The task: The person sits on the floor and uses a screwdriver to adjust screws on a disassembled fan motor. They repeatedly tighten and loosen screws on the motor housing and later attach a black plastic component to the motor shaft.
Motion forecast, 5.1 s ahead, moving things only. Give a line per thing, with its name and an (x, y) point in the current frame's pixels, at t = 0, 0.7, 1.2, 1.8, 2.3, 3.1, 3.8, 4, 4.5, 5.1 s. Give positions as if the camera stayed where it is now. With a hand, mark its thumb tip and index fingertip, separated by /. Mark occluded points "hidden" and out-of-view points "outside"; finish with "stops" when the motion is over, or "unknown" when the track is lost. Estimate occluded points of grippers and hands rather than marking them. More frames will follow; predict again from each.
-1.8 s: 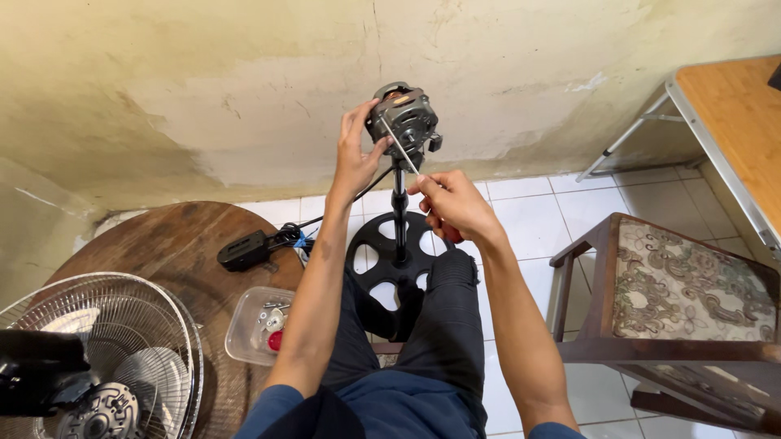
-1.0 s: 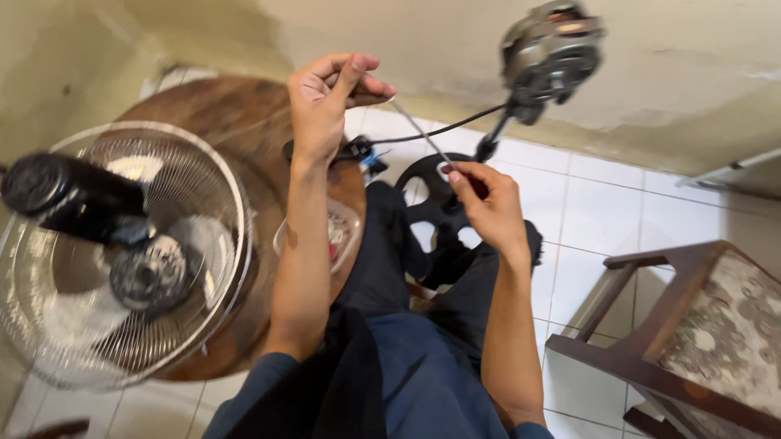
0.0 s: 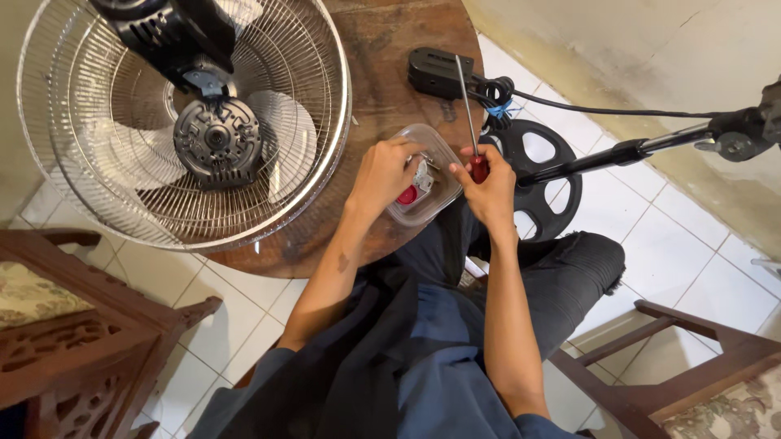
red-handled screwdriver: (470, 119) (472, 122) (473, 122) (468, 126) (477, 136) (672, 209) (734, 241) (730, 221) (723, 191) (748, 208)
metal fan motor: (772, 110) (772, 110) (772, 110) (772, 110) (772, 110) (772, 110) (772, 110) (772, 110) (772, 110) outside
long silver screw: hidden hidden hidden (414, 147) (424, 158) (599, 214) (666, 225) (661, 213) (671, 193) (684, 192)
left hand: (418, 158)/(424, 146) (409, 160)/(423, 150) (411, 160)/(426, 150) (405, 153)/(410, 141) (411, 162)/(419, 153) (588, 205)/(594, 201) (659, 220)/(665, 216) (654, 212)/(662, 208) (663, 182)/(671, 176) (692, 113)/(697, 111)
right hand: (453, 166)/(466, 155) (460, 159)/(468, 153) (460, 158)/(469, 152) (454, 160)/(466, 157) (454, 165)/(462, 170) (612, 225)/(605, 220) (670, 241)/(672, 232) (669, 217)/(659, 218) (663, 201)/(666, 195) (686, 204)/(682, 199)

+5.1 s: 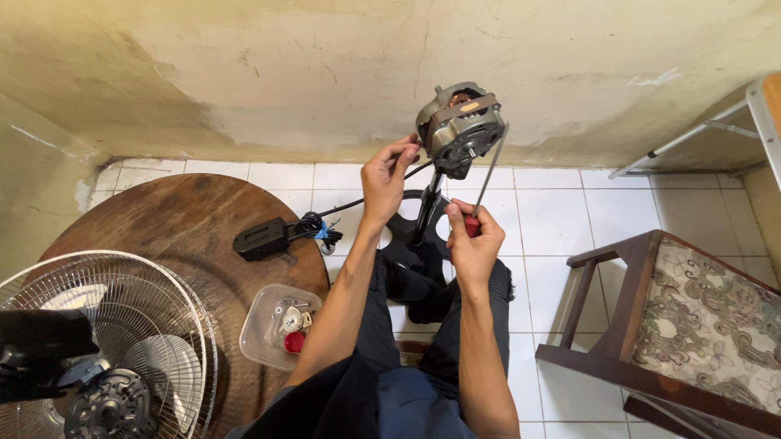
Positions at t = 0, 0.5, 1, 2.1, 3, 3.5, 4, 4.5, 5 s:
red-handled screwdriver: (484, 184) (498, 176) (501, 156) (486, 144) (475, 148) (486, 141) stops
long silver screw: (445, 200) (459, 185) (461, 170) (451, 162) hidden hidden hidden hidden hidden
left hand: (412, 151)/(415, 146) (430, 173)/(433, 165) (424, 166)/(429, 162) (430, 158)/(430, 155) (432, 161)/(432, 156) (432, 163)/(426, 157) (431, 159)/(427, 155) stops
right hand: (451, 207)/(451, 203) (467, 190)/(465, 186) (471, 169)/(466, 170) (455, 162)/(456, 165) stops

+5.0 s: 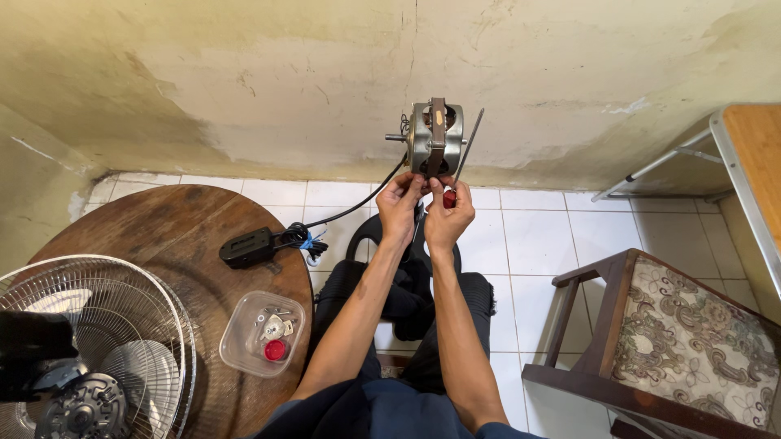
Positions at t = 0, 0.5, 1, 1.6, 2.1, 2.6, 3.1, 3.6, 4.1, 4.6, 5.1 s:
red-handled screwdriver: (464, 160) (464, 159) (463, 158) (463, 158) (462, 156) (462, 157) (456, 158) (454, 160) (464, 228) (459, 223) (460, 223)
left hand: (418, 179)/(418, 173) (417, 180)/(410, 170) (416, 179)/(406, 166) (418, 181)/(404, 162) (413, 180)/(405, 161) (418, 179)/(407, 163) (415, 176)/(405, 163) (421, 177)/(410, 165) (407, 173)/(406, 155) stops
right hand: (434, 178)/(437, 182) (434, 177)/(437, 182) (433, 177)/(437, 181) (434, 178)/(437, 183) (433, 176)/(437, 181) (432, 177)/(437, 182) (429, 179)/(436, 182) (426, 186)/(428, 179) (474, 237)/(468, 239) (462, 226)/(463, 227) (461, 226)/(463, 228)

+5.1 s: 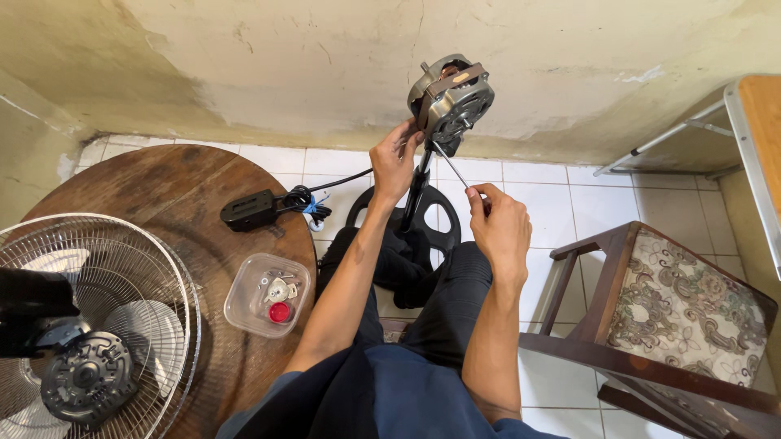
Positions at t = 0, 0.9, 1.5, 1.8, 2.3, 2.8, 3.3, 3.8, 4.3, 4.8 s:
red-handled screwdriver: (469, 188) (470, 188) (473, 191) (471, 191) (488, 191) (486, 195) (490, 189) (506, 176) (517, 175) (512, 174)
left hand: (416, 135)/(415, 116) (416, 136)/(415, 116) (414, 137)/(413, 118) (415, 138)/(413, 119) (416, 139)/(414, 120) (419, 140)/(418, 121) (422, 141)/(420, 123) (431, 143)/(425, 131) (434, 145)/(426, 134) (436, 146)/(427, 133)
right hand: (470, 190)/(471, 193) (471, 192)/(475, 194) (470, 193)/(477, 194) (473, 194)/(474, 197) (471, 173)/(472, 177) (460, 167)/(465, 172) (458, 167)/(471, 174) (476, 158)/(477, 157) (477, 159)/(479, 160) (478, 159)/(472, 156)

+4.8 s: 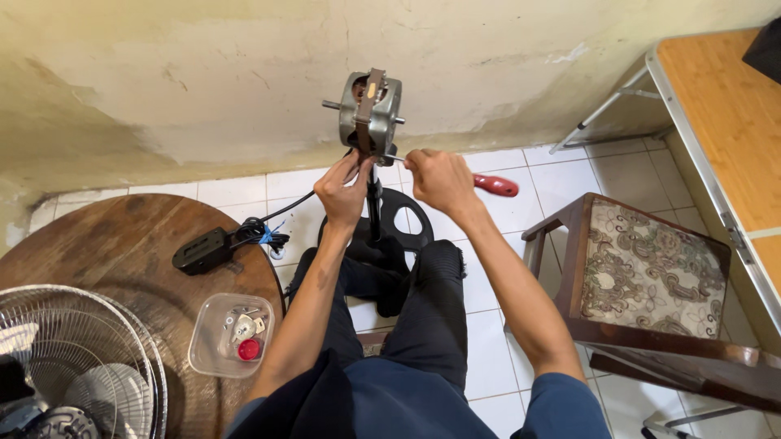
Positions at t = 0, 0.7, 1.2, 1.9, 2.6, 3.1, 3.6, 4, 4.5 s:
red-handled screwdriver: (450, 173) (446, 172) (436, 191) (429, 194) (434, 178) (412, 211) (272, 261) (237, 260) (240, 260)
metal fan motor: (370, 112) (368, 109) (370, 111) (367, 110) (378, 108) (370, 92) stops
left hand: (370, 159)/(359, 148) (367, 156)/(355, 146) (384, 154)/(355, 142) (373, 154)/(349, 141) (364, 153)/(357, 148) (341, 204)/(331, 181) (245, 297)/(236, 281) (241, 312)/(237, 295) (251, 299)/(251, 292)
right hand: (414, 165)/(409, 163) (397, 161)/(398, 162) (403, 180)/(400, 165) (423, 198)/(432, 188) (436, 180)/(443, 190) (416, 224)/(431, 227) (284, 282)/(298, 269) (247, 287)/(257, 271) (253, 280)/(258, 274)

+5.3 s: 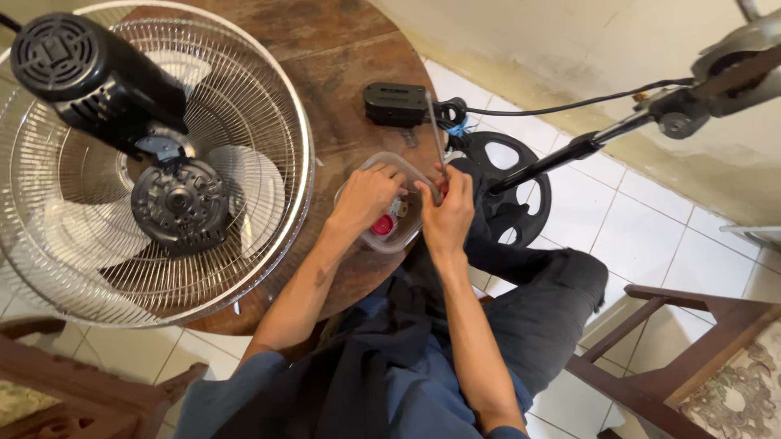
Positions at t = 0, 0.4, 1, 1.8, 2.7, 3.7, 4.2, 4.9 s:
red-handled screwdriver: (439, 149) (416, 178) (417, 182) (778, 222) (726, 199) (691, 242) (671, 236) (699, 183)
metal fan motor: (742, 71) (742, 71) (742, 71) (742, 71) (719, 106) (728, 98) (728, 98) (751, 94)
long silver screw: hidden (405, 184) (410, 188) (746, 183) (701, 158) (633, 203) (625, 198) (655, 145)
left hand: (403, 192)/(396, 186) (397, 188)/(402, 180) (373, 203)/(373, 205) (617, 210)/(614, 196) (652, 91)/(649, 88) (619, 195)/(631, 184) (619, 189)/(630, 183) (697, 128)/(720, 125)
right hand: (419, 182)/(440, 167) (412, 186)/(417, 180) (413, 193)/(418, 185) (746, 194)/(737, 192) (714, 175)/(702, 178) (641, 215)/(644, 210) (629, 215)/(625, 205) (663, 148)/(660, 152)

